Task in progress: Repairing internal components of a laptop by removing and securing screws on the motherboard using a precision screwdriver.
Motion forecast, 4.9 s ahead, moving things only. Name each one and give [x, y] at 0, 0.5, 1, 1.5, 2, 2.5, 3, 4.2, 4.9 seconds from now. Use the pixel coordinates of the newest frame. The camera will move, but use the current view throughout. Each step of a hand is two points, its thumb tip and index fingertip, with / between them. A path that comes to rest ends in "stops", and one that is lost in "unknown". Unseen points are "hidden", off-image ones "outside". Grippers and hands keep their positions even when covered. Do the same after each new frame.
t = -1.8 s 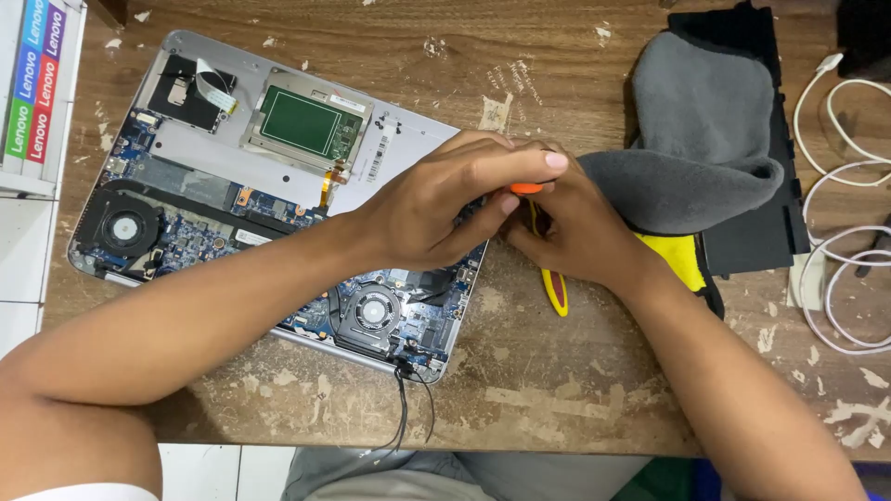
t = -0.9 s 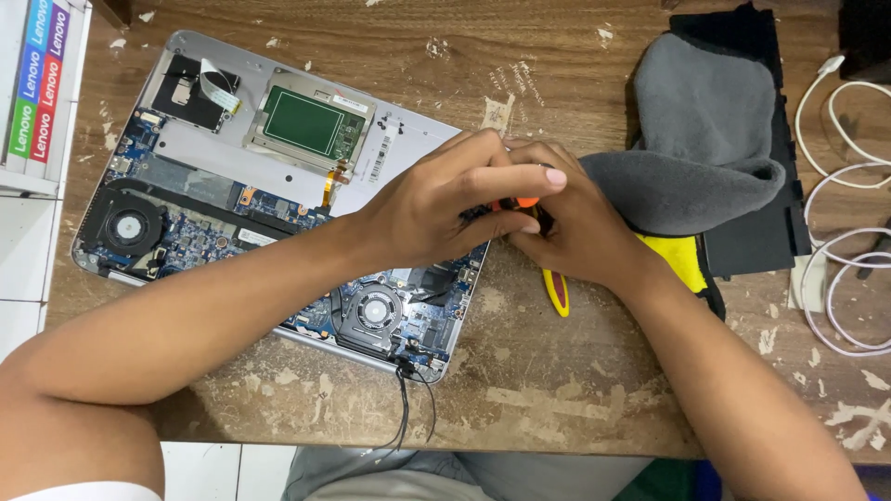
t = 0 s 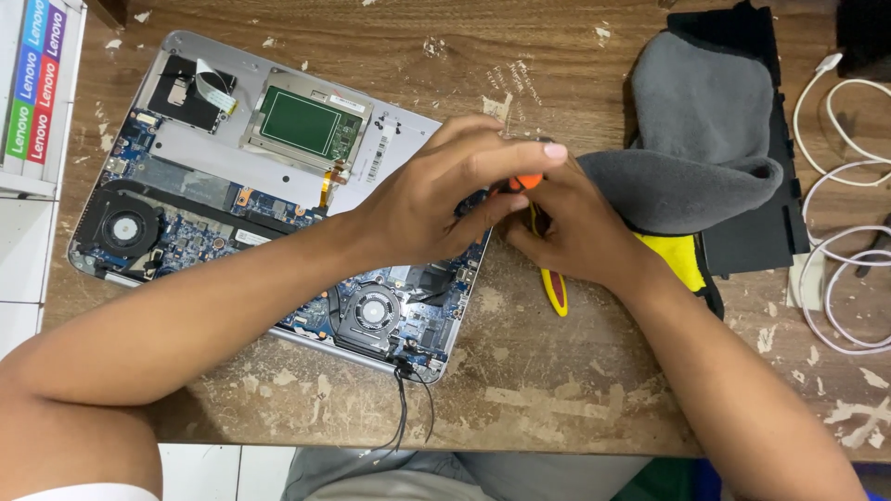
orange and black precision screwdriver: [523, 182] [504, 182] [512, 186] [505, 190] [518, 185] [517, 174] [513, 170] [528, 191] [522, 190]
left hand: [524, 198]/[548, 157] [528, 219]/[523, 149] [513, 192]/[531, 162] [528, 213]/[520, 161] [510, 196]/[537, 160] [508, 184]/[534, 146] [506, 189]/[529, 142] [499, 204]/[556, 169] [491, 207]/[555, 165]
right hand: [511, 214]/[508, 205] [509, 216]/[493, 196] [513, 213]/[493, 191] [507, 216]/[495, 193] [511, 215]/[503, 201] [508, 213]/[512, 209] [506, 214]/[487, 184] [497, 209]/[504, 196] [506, 205]/[510, 189]

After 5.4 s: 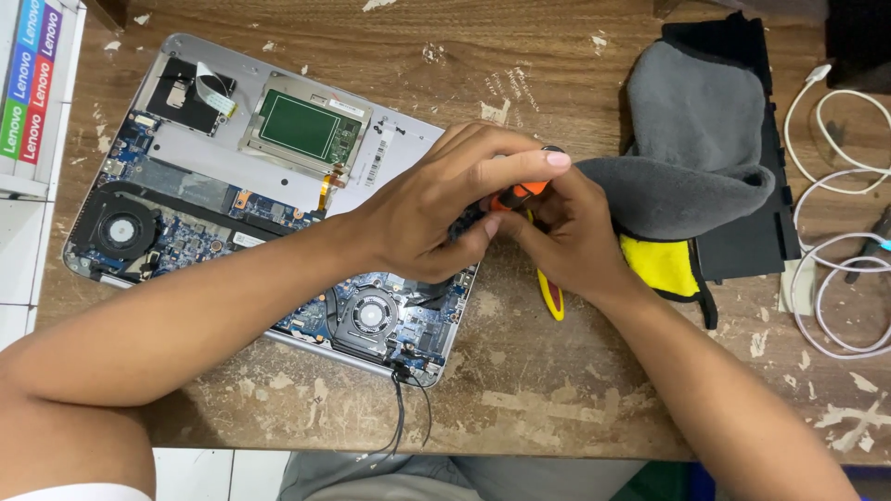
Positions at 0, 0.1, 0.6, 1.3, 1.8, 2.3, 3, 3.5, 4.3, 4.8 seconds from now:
orange and black precision screwdriver: [523, 192] [523, 192] [522, 192] [518, 190] [522, 182] [515, 216] [514, 200] [514, 200] [521, 193] [518, 188]
left hand: [496, 210]/[551, 166] [497, 213]/[554, 168] [499, 212]/[553, 168] [489, 214]/[551, 169] [502, 209]/[553, 177] [522, 221]/[543, 198] [521, 221]/[544, 174] [518, 218]/[548, 172] [499, 213]/[549, 169] [500, 208]/[547, 162]
right hand: [494, 211]/[507, 185] [498, 211]/[507, 190] [493, 214]/[513, 191] [502, 215]/[494, 194] [495, 211]/[495, 200] [492, 216]/[514, 221] [510, 216]/[495, 201] [505, 212]/[492, 210] [495, 213]/[498, 201] [495, 213]/[498, 216]

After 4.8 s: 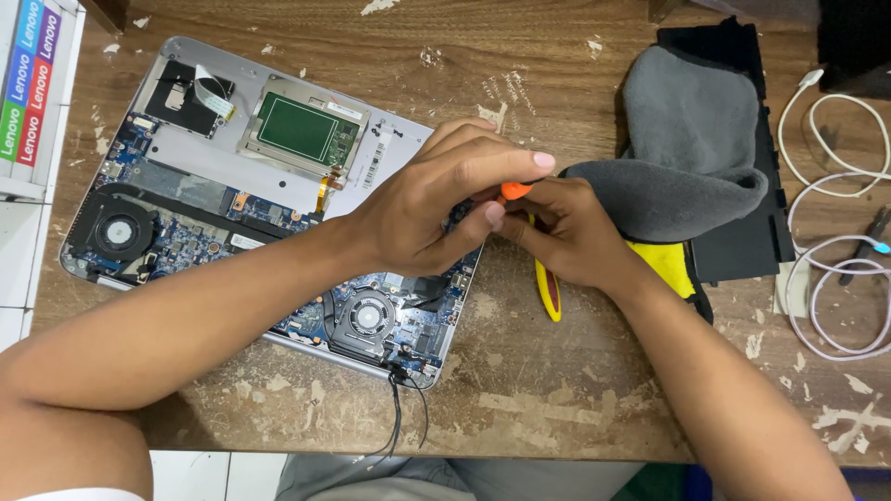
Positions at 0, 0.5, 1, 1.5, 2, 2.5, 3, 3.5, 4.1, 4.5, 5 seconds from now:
orange and black precision screwdriver: [514, 191] [511, 210] [511, 193] [513, 187] [514, 190] [523, 185] [513, 204] [516, 193] [514, 204] [527, 197] [517, 193]
left hand: [496, 210]/[542, 165] [516, 219]/[530, 194] [515, 230]/[540, 167] [515, 227]/[539, 158] [516, 225]/[541, 160] [501, 203]/[536, 150] [524, 228]/[504, 206] [505, 206]/[528, 194] [500, 214]/[542, 175] [518, 214]/[519, 197] [519, 217]/[496, 200]
right hand: [491, 216]/[494, 218] [492, 220]/[505, 221] [497, 214]/[492, 200] [502, 207]/[478, 205] [501, 216]/[492, 198] [490, 217]/[487, 201] [491, 215]/[493, 211] [488, 213]/[490, 206] [489, 214]/[485, 208] [496, 214]/[485, 207] [496, 214]/[490, 202]

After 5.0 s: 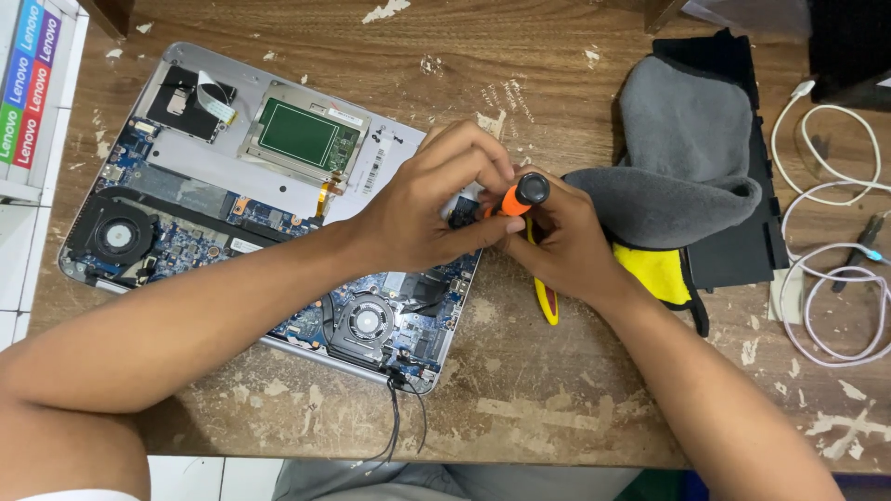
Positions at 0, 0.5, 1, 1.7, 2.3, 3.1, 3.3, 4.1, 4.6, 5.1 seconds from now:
orange and black precision screwdriver: [518, 199] [514, 192] [511, 196] [510, 194] [515, 194] [514, 193] [513, 193] [505, 186] stops

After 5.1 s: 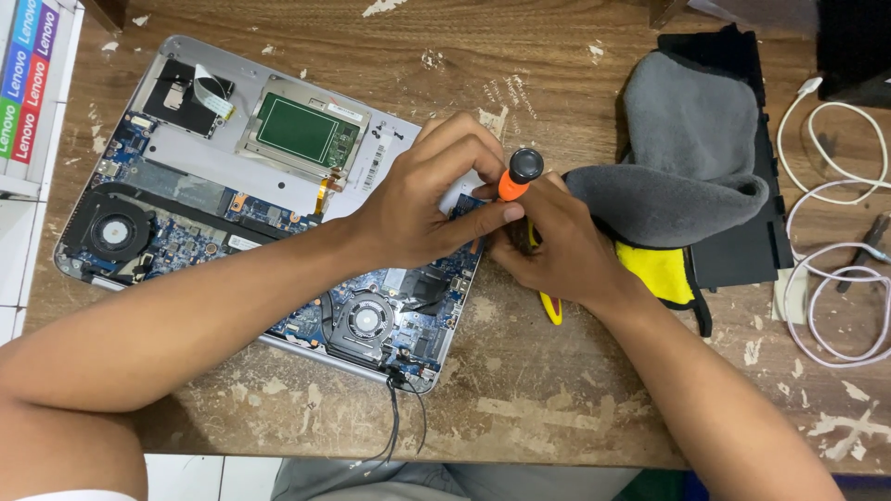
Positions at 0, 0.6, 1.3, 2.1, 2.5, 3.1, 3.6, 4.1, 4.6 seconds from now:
orange and black precision screwdriver: [514, 182] [509, 177] [507, 177] [504, 172] [489, 163] [511, 166] [488, 159] [449, 146] [341, 74]
left hand: [519, 207]/[498, 192] [514, 205]/[500, 181] [512, 205]/[501, 183] [509, 203]/[499, 177] [498, 187]/[487, 170] [516, 198]/[495, 185] [497, 181]/[487, 171] [458, 169]/[455, 136] [319, 49]/[365, 64]
right hand: [498, 228]/[483, 198] [494, 229]/[491, 227] [492, 227]/[489, 225] [486, 226]/[480, 211] [499, 236]/[500, 228] [517, 216]/[497, 195] [483, 223]/[496, 221] [488, 217]/[490, 216] [489, 217]/[484, 216]

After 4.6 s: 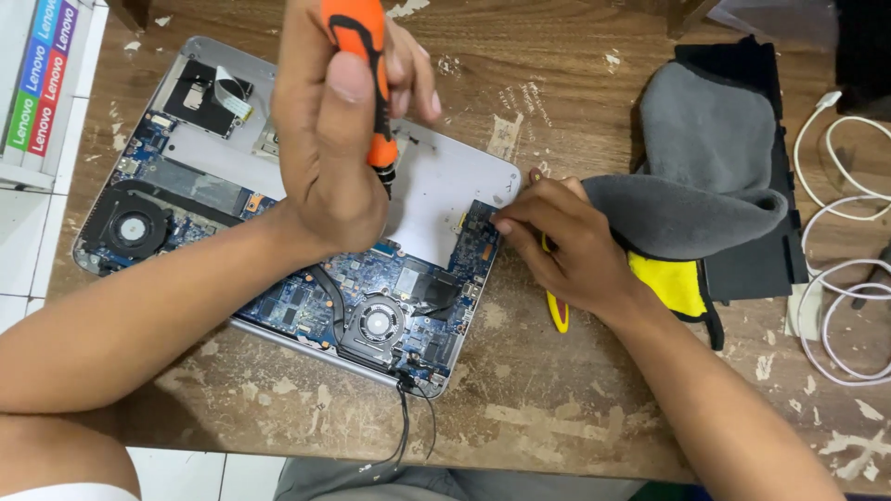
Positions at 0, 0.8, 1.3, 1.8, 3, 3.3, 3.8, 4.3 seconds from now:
orange and black precision screwdriver: [368, 86] [406, 251] [405, 258] [430, 219] [563, 246] [551, 250] [517, 263] hidden
opened silver laptop with exposed motherboard: [301, 217] [301, 217] [301, 217] [301, 217] [305, 182] stops
left hand: [348, 63]/[390, 75] [403, 256]/[389, 234] [394, 269]/[378, 243] [383, 227]/[409, 205] [411, 353]/[453, 247] stops
right hand: [502, 225]/[497, 224] [501, 206]/[499, 197] [441, 148]/[430, 123] [417, 232]/[419, 208] [590, 220]/[561, 272] [571, 225]/[548, 273] [527, 241]/[511, 290] [500, 244]/[512, 290]

